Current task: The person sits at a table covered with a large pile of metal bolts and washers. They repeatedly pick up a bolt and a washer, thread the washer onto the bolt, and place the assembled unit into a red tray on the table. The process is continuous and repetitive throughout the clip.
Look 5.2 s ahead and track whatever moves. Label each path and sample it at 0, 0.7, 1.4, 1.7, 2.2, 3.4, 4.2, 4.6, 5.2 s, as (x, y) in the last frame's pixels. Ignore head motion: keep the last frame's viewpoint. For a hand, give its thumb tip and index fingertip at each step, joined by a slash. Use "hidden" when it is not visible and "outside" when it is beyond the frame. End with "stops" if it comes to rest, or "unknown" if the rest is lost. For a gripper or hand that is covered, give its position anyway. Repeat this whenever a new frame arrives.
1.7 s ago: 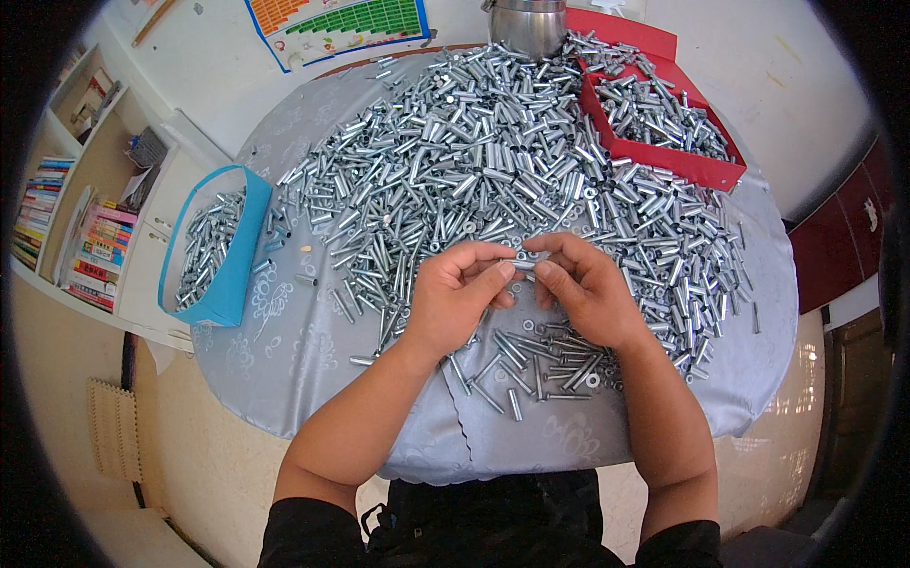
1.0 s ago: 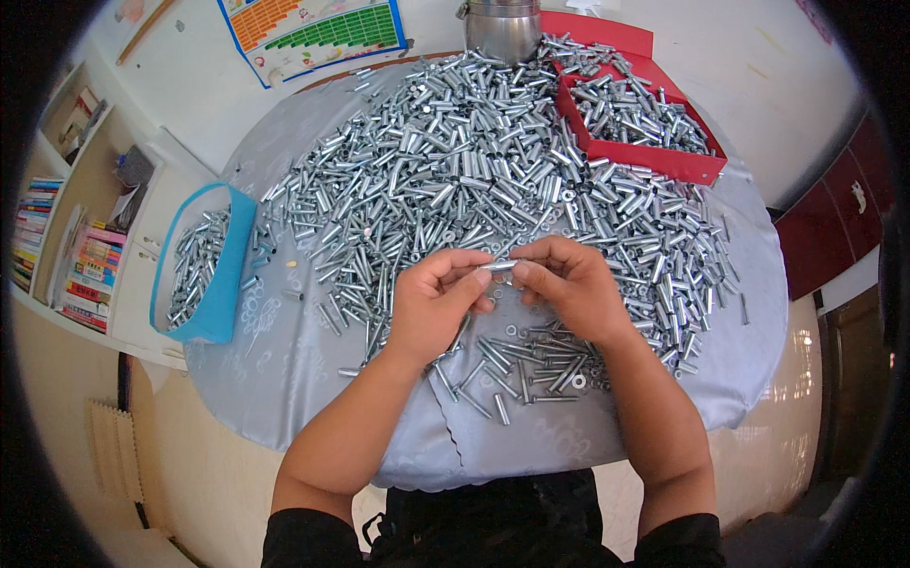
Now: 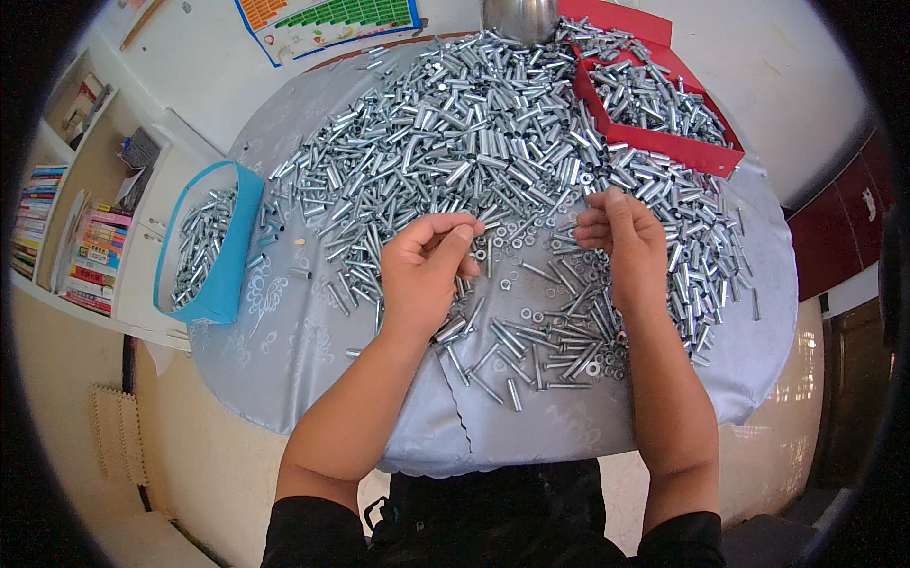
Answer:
silver bolt: (537, 271) (537, 270) (512, 246) (489, 229) (493, 233) (493, 232) (497, 232) (498, 235) (502, 238)
silver metal sleeve: hidden hidden hidden hidden hidden (565, 217) (585, 199) (563, 216) (536, 235)
left hand: (465, 230)/(473, 222) (477, 237)/(479, 229) (496, 254)/(496, 242) (477, 235)/(477, 226) (483, 240)/(481, 229) (478, 239)/(481, 228) (481, 239)/(483, 228) (482, 241)/(484, 230) (488, 242)/(491, 234)
right hand: (615, 191)/(588, 204) (550, 280)/(556, 269) (561, 235)/(563, 228) (560, 232)/(559, 205) (563, 239)/(558, 223) (583, 219)/(562, 199) (601, 213)/(576, 174) (576, 210)/(569, 198) (548, 235)/(545, 225)

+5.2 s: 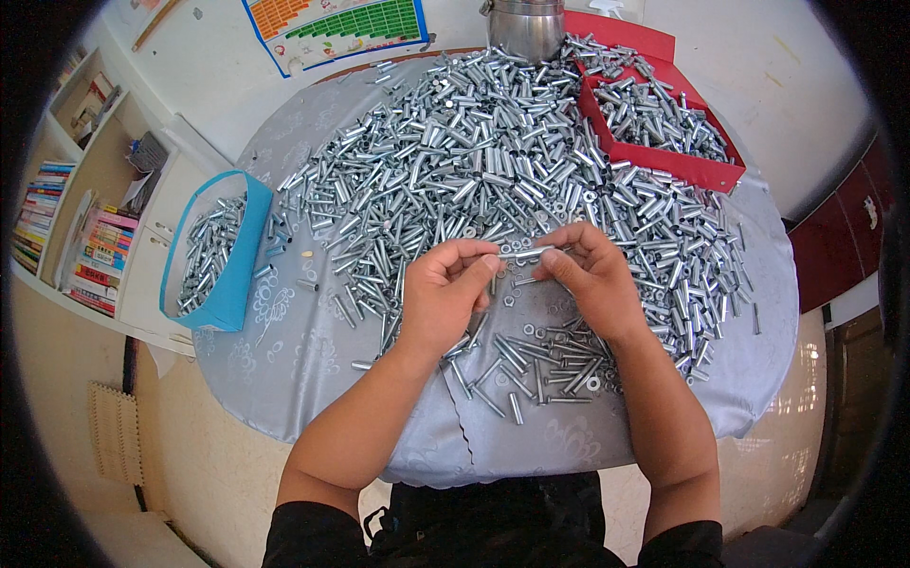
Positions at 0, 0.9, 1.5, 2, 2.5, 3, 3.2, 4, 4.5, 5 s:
silver metal sleeve: (539, 253) (513, 264) (509, 260) (496, 245) (499, 246) (500, 246) (501, 246) (502, 248) (512, 253) (522, 261)
right hand: (551, 252)/(548, 243) (536, 281)/(533, 259) (551, 265)/(546, 251) (568, 260)/(566, 250) (585, 307)/(586, 303) (580, 300)/(580, 298) (584, 303)/(583, 301) (554, 297)/(557, 287) (558, 263)/(562, 256) (551, 265)/(552, 253)

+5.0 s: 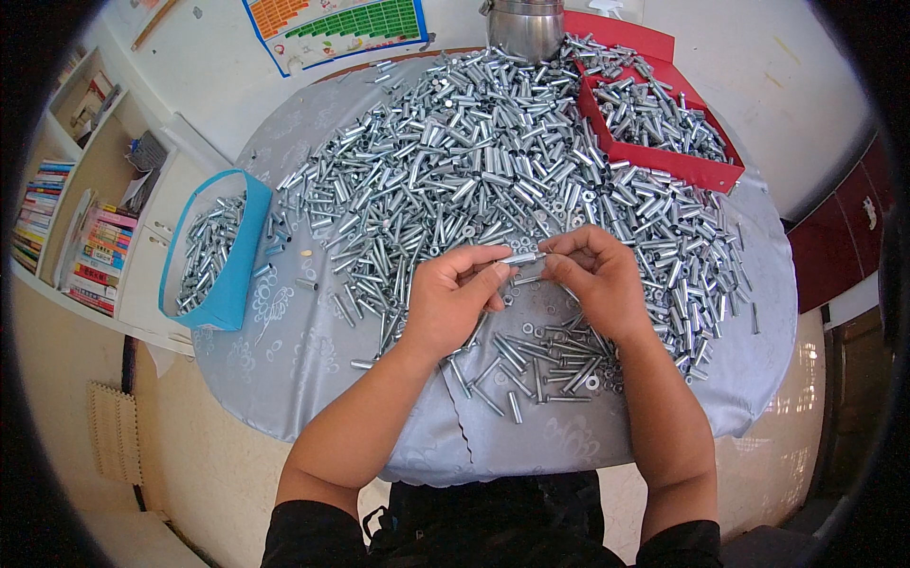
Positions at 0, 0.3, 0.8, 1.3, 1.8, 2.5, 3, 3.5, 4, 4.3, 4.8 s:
right hand: (549, 265)/(551, 253) (543, 270)/(543, 251) (547, 282)/(547, 273) (549, 294)/(549, 288) (553, 265)/(556, 257) (548, 259)/(546, 257) (537, 305)/(535, 296) (539, 299)/(540, 289) (548, 267)/(551, 252) (546, 269)/(543, 249) (551, 256)/(552, 279)

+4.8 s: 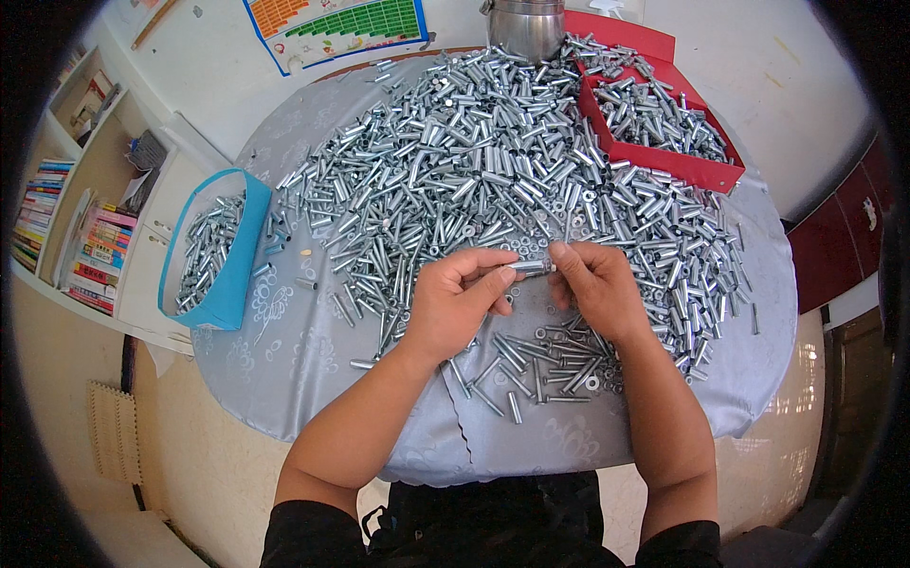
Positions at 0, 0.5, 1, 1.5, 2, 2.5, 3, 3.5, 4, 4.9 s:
right hand: (552, 256)/(553, 279) (553, 261)/(550, 264) (550, 250)/(547, 261) (552, 253)/(551, 272) (549, 260)/(551, 271) (545, 255)/(546, 275) (545, 265)/(548, 276) (541, 267)/(543, 279) (547, 262)/(547, 283) (547, 261)/(553, 279)

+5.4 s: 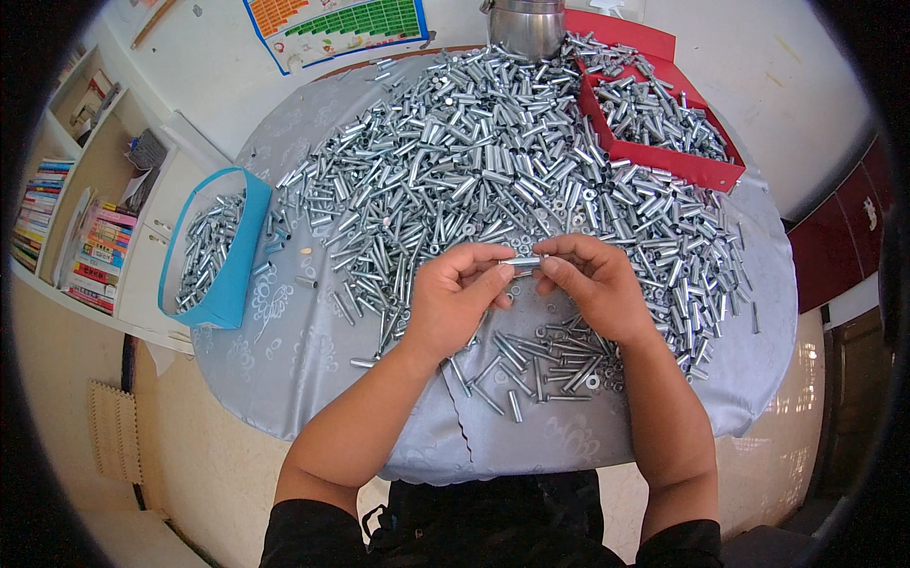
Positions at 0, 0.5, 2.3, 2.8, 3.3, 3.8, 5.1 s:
left hand: (507, 271)/(512, 257) (499, 264)/(504, 250) (494, 287)/(481, 280) (487, 272)/(484, 264) (499, 280)/(504, 264) (502, 284)/(505, 265) (510, 288)/(513, 271)
right hand: (548, 263)/(540, 257) (545, 269)/(542, 266) (597, 222)/(585, 231) (600, 222)/(588, 228) (575, 293)/(573, 290) (585, 300)/(585, 298) (559, 264)/(556, 260)

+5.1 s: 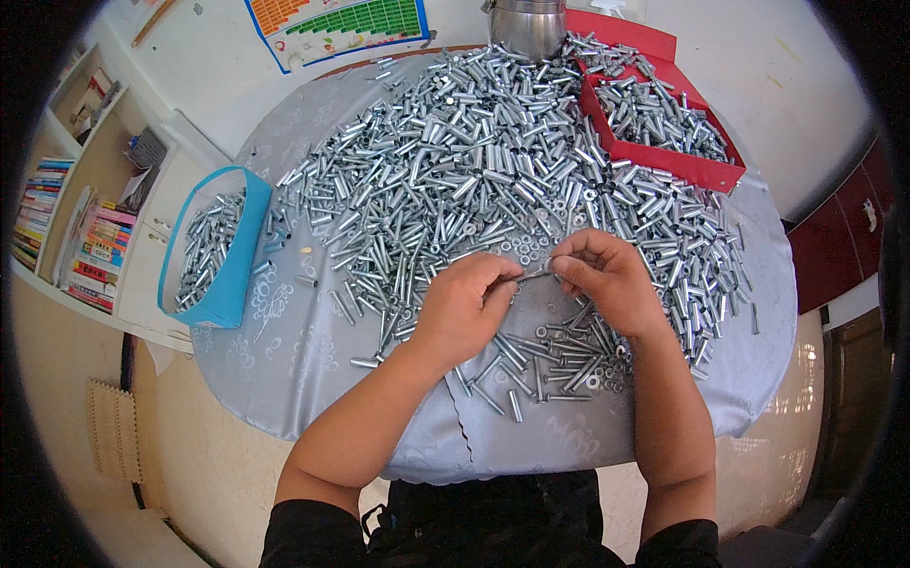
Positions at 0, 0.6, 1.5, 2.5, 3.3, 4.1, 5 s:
silver bolt: (509, 278) (502, 254) (503, 244) (515, 256) (515, 256) (514, 256) (520, 262)
silver metal sleeve: hidden hidden hidden (585, 224) (542, 249) (516, 255) (521, 262)
flat metal washer: (550, 264) (568, 254) hidden hidden hidden hidden hidden
left hand: (510, 288)/(514, 271) (497, 271)/(500, 255) (488, 257)/(490, 248) (498, 267)/(507, 253) (501, 267)/(509, 250) (502, 267)/(505, 252) (505, 271)/(510, 258)
right hand: (559, 264)/(556, 260) (578, 257)/(572, 251) (628, 221)/(625, 205) (589, 228)/(588, 204) (562, 252)/(553, 239) (565, 289)/(559, 277) (561, 270)/(562, 265)

